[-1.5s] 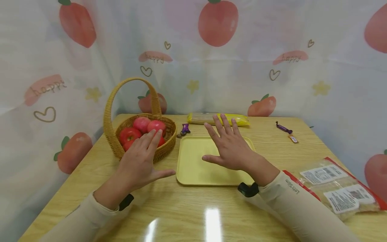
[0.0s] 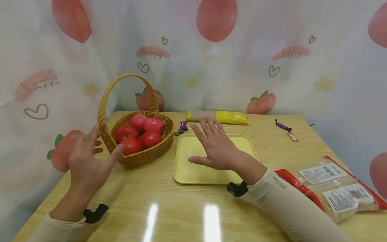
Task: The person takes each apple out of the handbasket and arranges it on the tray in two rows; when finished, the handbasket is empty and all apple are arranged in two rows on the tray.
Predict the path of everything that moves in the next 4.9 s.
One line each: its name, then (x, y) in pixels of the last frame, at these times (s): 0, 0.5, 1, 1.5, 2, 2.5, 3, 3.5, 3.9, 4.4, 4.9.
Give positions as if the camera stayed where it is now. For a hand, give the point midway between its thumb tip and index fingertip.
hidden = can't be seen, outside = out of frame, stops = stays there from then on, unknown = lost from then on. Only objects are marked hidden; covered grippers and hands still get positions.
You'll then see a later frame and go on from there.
right hand: (191, 141) (186, 138) (173, 134) (170, 134) (160, 135) (153, 134) (150, 137) (148, 140) (147, 142) (147, 141) (146, 137)

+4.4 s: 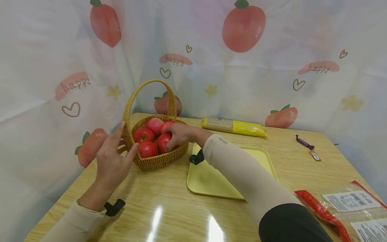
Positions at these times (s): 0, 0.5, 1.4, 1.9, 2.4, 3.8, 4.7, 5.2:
red apple: (165, 143) (167, 140) (174, 133) (184, 131) (192, 133) (203, 144) (203, 145) (201, 147)
right hand: (165, 144) (164, 140) (171, 130) (180, 128) (190, 131) (202, 144) (202, 139) (198, 132)

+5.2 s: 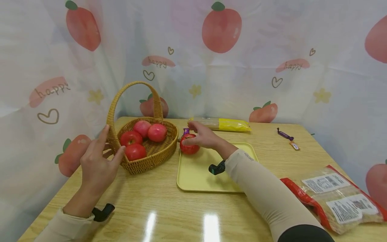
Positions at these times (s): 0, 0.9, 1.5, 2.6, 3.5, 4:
right hand: (185, 132) (165, 130) (160, 129) (156, 133) stops

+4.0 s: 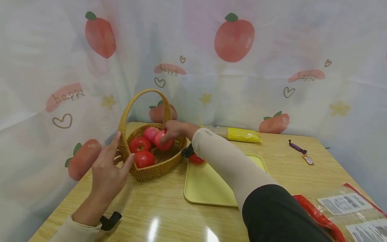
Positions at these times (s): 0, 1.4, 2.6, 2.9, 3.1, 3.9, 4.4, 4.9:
pink apple: (164, 140) (170, 139) (183, 138) (191, 138) (195, 139) (211, 142) (220, 145) (221, 153)
right hand: (165, 141) (168, 137) (181, 137) (188, 138) (192, 138) (208, 140) (217, 145) (219, 152)

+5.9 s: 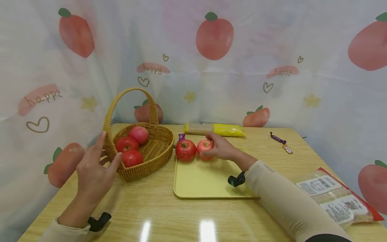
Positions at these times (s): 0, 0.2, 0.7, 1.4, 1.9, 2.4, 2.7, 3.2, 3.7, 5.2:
right hand: (204, 144) (202, 141) (192, 139) (171, 143) (157, 145) (146, 148) (143, 150) (135, 154) (130, 159) (130, 156)

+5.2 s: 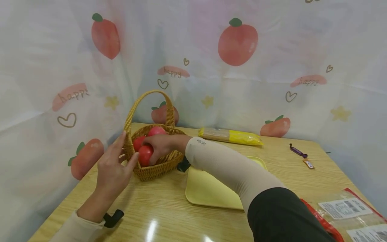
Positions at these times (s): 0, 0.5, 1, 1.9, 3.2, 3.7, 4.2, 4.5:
red apple: (146, 155) (151, 151) (156, 148) (165, 146) (189, 163) (196, 168) (198, 177) (199, 177)
right hand: (146, 156) (150, 153) (154, 149) (164, 146) (188, 163) (195, 168) (198, 178) (199, 177)

